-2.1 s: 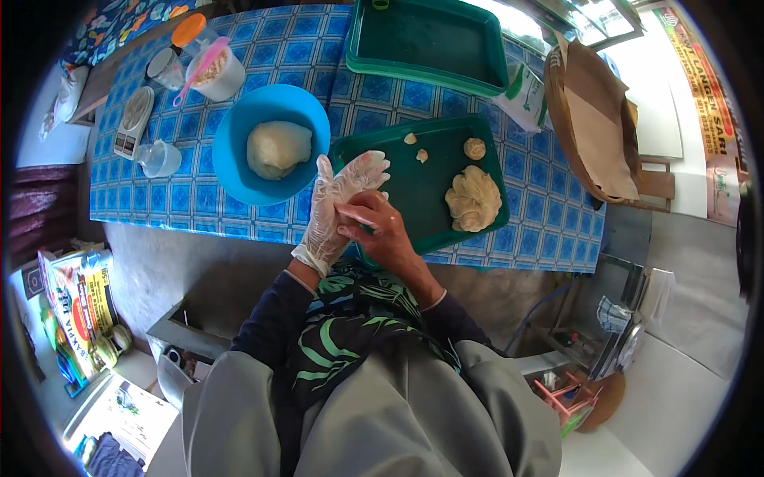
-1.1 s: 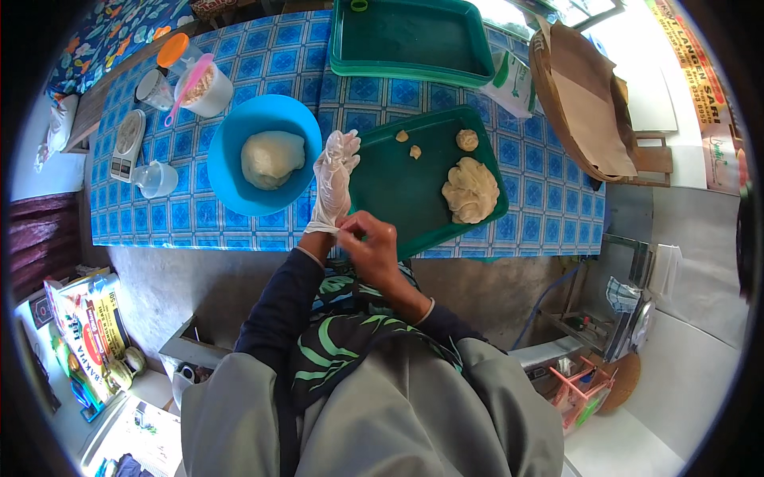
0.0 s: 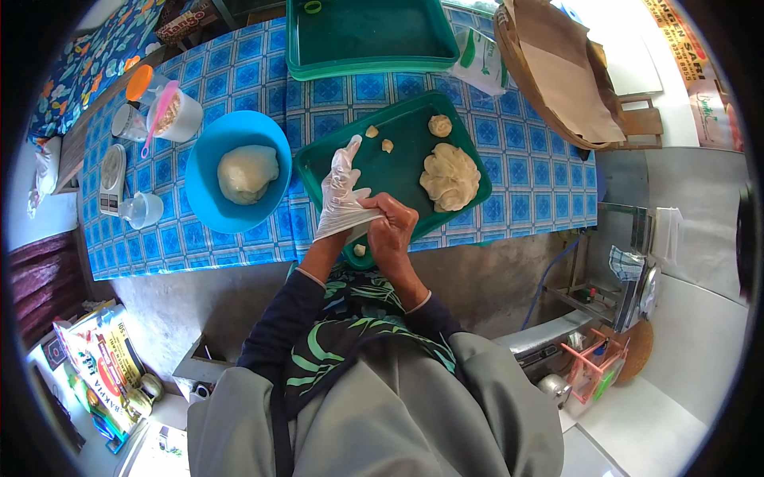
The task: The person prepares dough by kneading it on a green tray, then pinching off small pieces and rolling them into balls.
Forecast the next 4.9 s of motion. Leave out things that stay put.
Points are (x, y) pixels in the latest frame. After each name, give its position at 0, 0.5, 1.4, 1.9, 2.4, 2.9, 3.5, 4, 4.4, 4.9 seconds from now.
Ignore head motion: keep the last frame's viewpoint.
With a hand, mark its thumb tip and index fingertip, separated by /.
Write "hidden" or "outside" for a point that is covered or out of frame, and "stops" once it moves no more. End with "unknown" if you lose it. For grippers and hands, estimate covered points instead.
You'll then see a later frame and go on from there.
left hand: (364, 172)/(362, 144) (336, 155)/(368, 149) (354, 162)/(384, 153) (361, 165)/(391, 149) (360, 156)/(386, 147) (296, 132)/(347, 115) (303, 157)/(319, 169) (315, 171)/(357, 148) (281, 134)/(323, 95) (344, 172)/(365, 166)
right hand: (376, 218)/(367, 204) (366, 223)/(358, 205) (381, 220)/(372, 203) (362, 242)/(354, 219) (336, 252)/(336, 241) (332, 243)/(327, 228) (329, 264)/(325, 252) (342, 210)/(325, 206) (359, 230)/(354, 219) (401, 225)/(397, 221)

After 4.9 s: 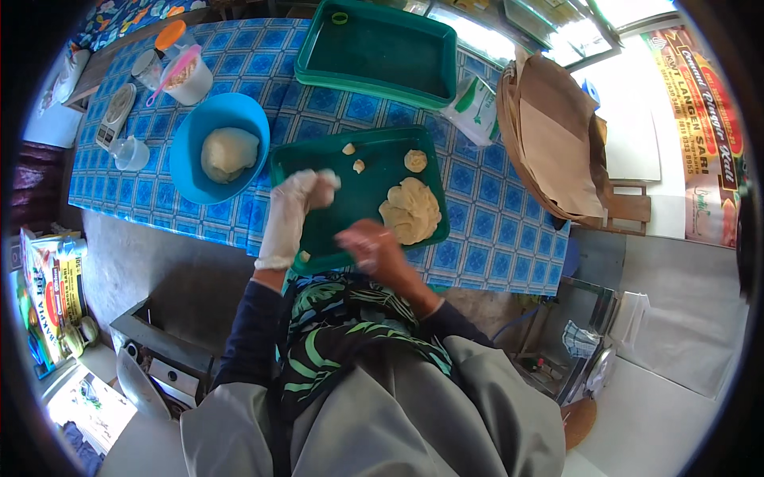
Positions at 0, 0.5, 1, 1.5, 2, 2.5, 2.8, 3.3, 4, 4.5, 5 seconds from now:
small dough ball: hidden hidden hidden hidden (384, 196) (381, 193) (385, 201) (379, 195) (387, 197) (371, 203) (344, 201)
left hand: (308, 175)/(330, 177) (404, 220)/(417, 227) (419, 232)/(423, 228) (384, 203)/(393, 199) (365, 193)/(371, 186) (374, 190)/(378, 188) (378, 197)/(378, 195) (371, 193)/(374, 191) (382, 204)/(386, 194) (360, 201)/(364, 197) (315, 193)/(325, 192)
right hand: (349, 242)/(346, 237) (424, 215)/(427, 209) (420, 234)/(423, 230) (411, 202)/(410, 196) (415, 157)/(415, 152) (385, 194)/(386, 192) (410, 203)/(407, 201) (422, 222)/(425, 218) (388, 204)/(394, 197) (373, 207)/(375, 200) (351, 199)/(349, 196)

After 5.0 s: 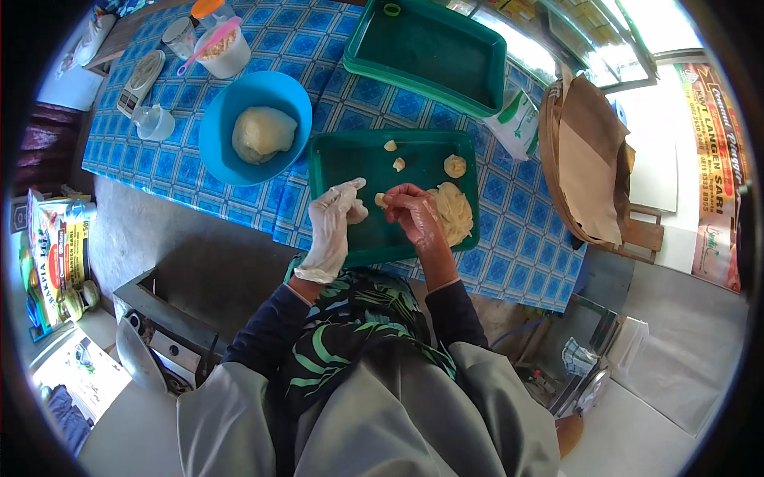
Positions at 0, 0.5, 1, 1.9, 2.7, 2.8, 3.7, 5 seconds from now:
small dough ball: (381, 199) (354, 209) (346, 194) (331, 240) stops
left hand: (355, 189)/(364, 188) (348, 205)/(353, 202) (335, 205)/(338, 186) (289, 180)/(301, 171) (446, 230)/(451, 233) (443, 226)/(449, 228) (452, 225)/(457, 217) (407, 192)/(415, 187)
right hand: (389, 197)/(386, 194) (358, 208)/(360, 202) (355, 196)/(353, 188) (364, 238)/(358, 222) (457, 248)/(460, 247) (458, 246)/(460, 241) (460, 233)/(468, 224) (454, 167)/(456, 162)

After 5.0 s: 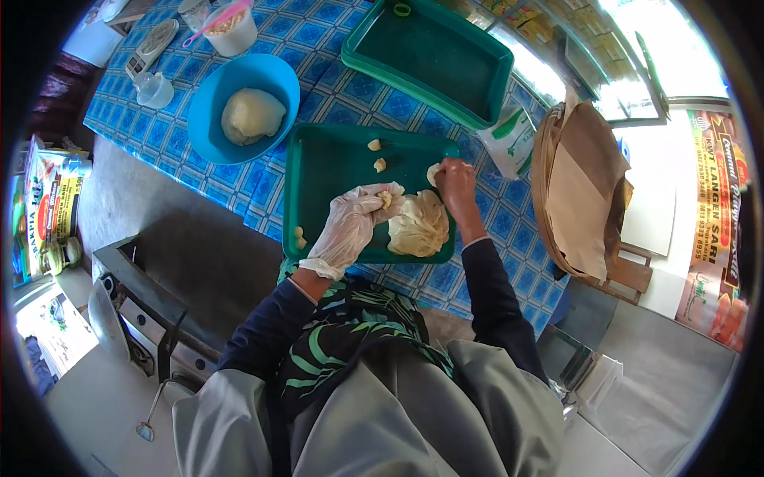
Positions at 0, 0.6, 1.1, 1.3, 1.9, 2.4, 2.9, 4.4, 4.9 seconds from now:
small dough ball: (386, 198) (389, 202) (378, 209) (376, 203) (356, 216) (305, 215) hidden (297, 222) (297, 222)
small dough ball: hidden hidden hidden hidden hidden hidden hidden (406, 228) (376, 215)
left hand: (379, 193)/(389, 190) (381, 200)/(386, 195) (372, 203)/(376, 199) (376, 209)/(375, 191) (356, 214)/(358, 206) (242, 219)/(243, 202) (286, 209)/(304, 207) (397, 219)/(402, 217) (373, 210)/(379, 204)
right hand: (439, 176)/(441, 172) (392, 204)/(392, 198) (384, 210)/(383, 203) (385, 203)/(385, 194) (368, 216)/(361, 211) (319, 209)/(311, 209) (384, 214)/(386, 206) (418, 222)/(415, 213) (434, 177)/(434, 172)

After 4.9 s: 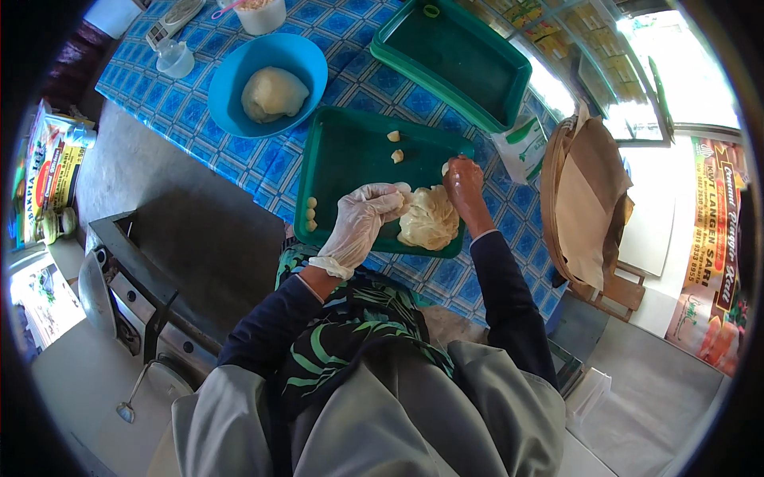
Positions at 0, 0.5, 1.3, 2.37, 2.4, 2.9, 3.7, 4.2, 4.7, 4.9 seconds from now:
small dough ball: (405, 197) (406, 197) (405, 193) (375, 189) (371, 187) (325, 189) (315, 191) stops
small dough ball: hidden hidden hidden hidden hidden hidden hidden hidden (454, 211) (432, 200)
left hand: (394, 196)/(400, 191) (397, 193)/(401, 189) (400, 197)/(405, 190) (373, 206)/(372, 171) (369, 204)/(365, 170) (264, 178)/(264, 168) (421, 229)/(427, 231) (442, 210)/(452, 213) (440, 207)/(453, 207) (425, 201)/(435, 196)
right hand: (449, 175)/(449, 170) (409, 198)/(408, 195) (409, 197)/(409, 190) (385, 183)/(380, 176) (382, 184)/(377, 177) (335, 188)/(327, 182) (428, 193)/(441, 189) (451, 207)/(446, 203) (459, 223)/(456, 221) (442, 199)/(443, 197)

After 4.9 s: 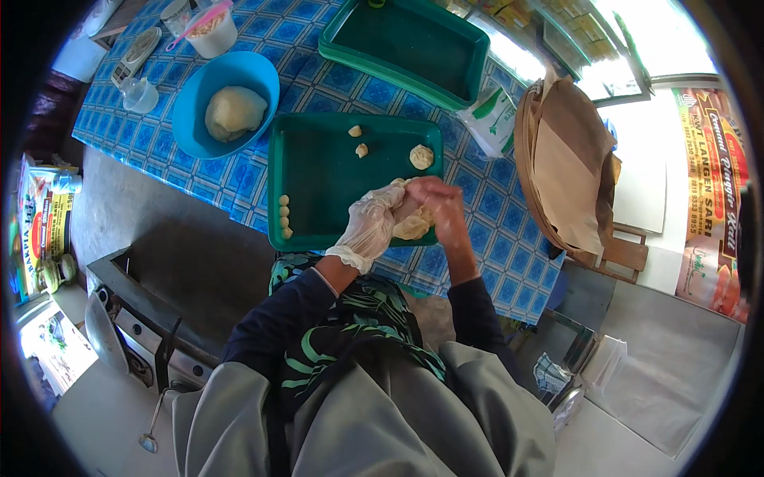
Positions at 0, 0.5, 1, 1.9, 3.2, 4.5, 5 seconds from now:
small dough ball: (402, 188) (369, 178) (366, 178) (364, 183) (352, 198) (295, 189) (295, 189)
left hand: (395, 191)/(405, 183) (360, 176)/(371, 166) (359, 182)/(363, 172) (358, 181)/(364, 180) (339, 195)/(346, 192) (215, 205)/(220, 192) (225, 201)/(228, 190)
right hand: (414, 186)/(415, 184) (422, 151)/(422, 149) (374, 179)/(373, 178) (370, 191)/(368, 183) (356, 203)/(350, 193) (303, 182)/(298, 174) (313, 219)/(308, 197)

